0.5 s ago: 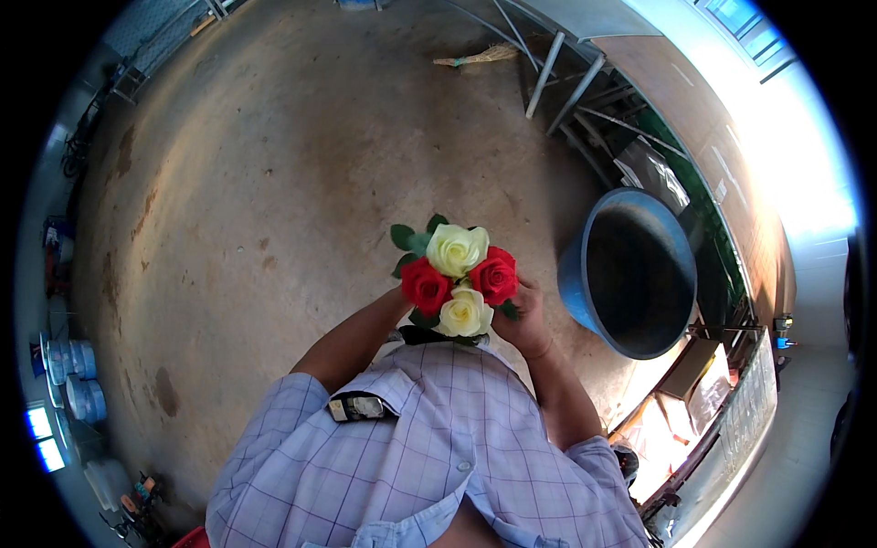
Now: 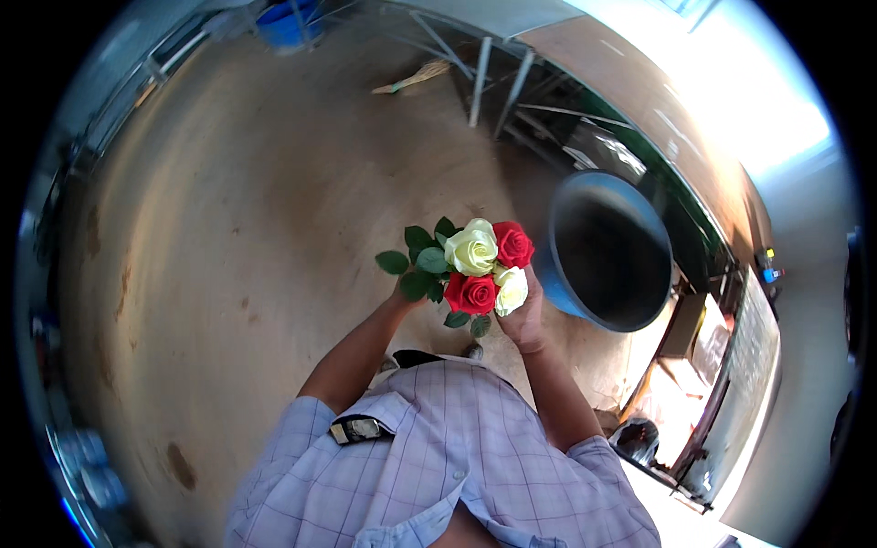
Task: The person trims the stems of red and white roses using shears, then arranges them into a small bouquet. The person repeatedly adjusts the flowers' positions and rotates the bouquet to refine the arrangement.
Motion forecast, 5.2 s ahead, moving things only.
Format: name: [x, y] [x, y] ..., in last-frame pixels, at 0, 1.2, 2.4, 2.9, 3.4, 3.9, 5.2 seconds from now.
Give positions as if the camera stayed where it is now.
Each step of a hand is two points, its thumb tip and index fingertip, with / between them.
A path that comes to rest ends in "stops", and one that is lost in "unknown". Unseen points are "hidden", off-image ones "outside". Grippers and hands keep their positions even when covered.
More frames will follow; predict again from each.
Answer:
bouquet of red and white roses: [469, 271] [508, 295] [570, 228] [513, 205] [394, 262] [323, 334] [141, 350]
left hand: [423, 256]/[435, 250] [495, 324]/[505, 308] [592, 284]/[588, 281] [548, 266]/[541, 268] [416, 283]/[404, 266] [339, 343]/[328, 341] [172, 350]/[165, 351]
right hand: [478, 289]/[496, 251] [526, 323]/[537, 302] [627, 436]/[634, 441] [658, 418]/[655, 418] [497, 270]/[488, 274] [310, 271]/[316, 274] [128, 342]/[122, 342]

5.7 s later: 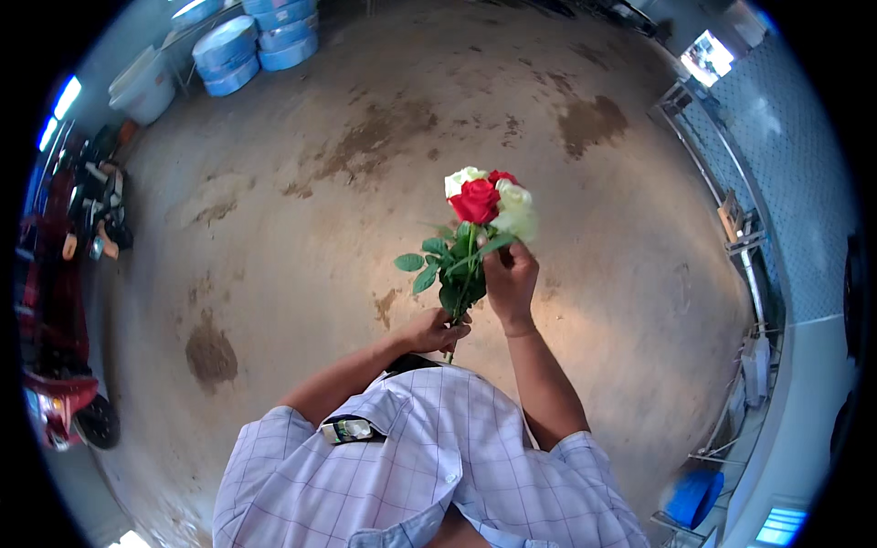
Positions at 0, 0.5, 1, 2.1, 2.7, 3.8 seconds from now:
bouquet of red and white roses: [469, 244] [490, 123] [525, 66] [583, 42] [602, 34] [624, 26]
left hand: [467, 329]/[463, 331] [478, 191]/[470, 197] [514, 109]/[507, 109] [560, 59]/[556, 59] [580, 46]/[578, 46] [609, 28]/[606, 31]
right hand: [483, 245]/[487, 251] [513, 120]/[517, 107] [540, 58]/[539, 56] [589, 33]/[589, 31] [607, 23]/[608, 24] [634, 25]/[634, 25]

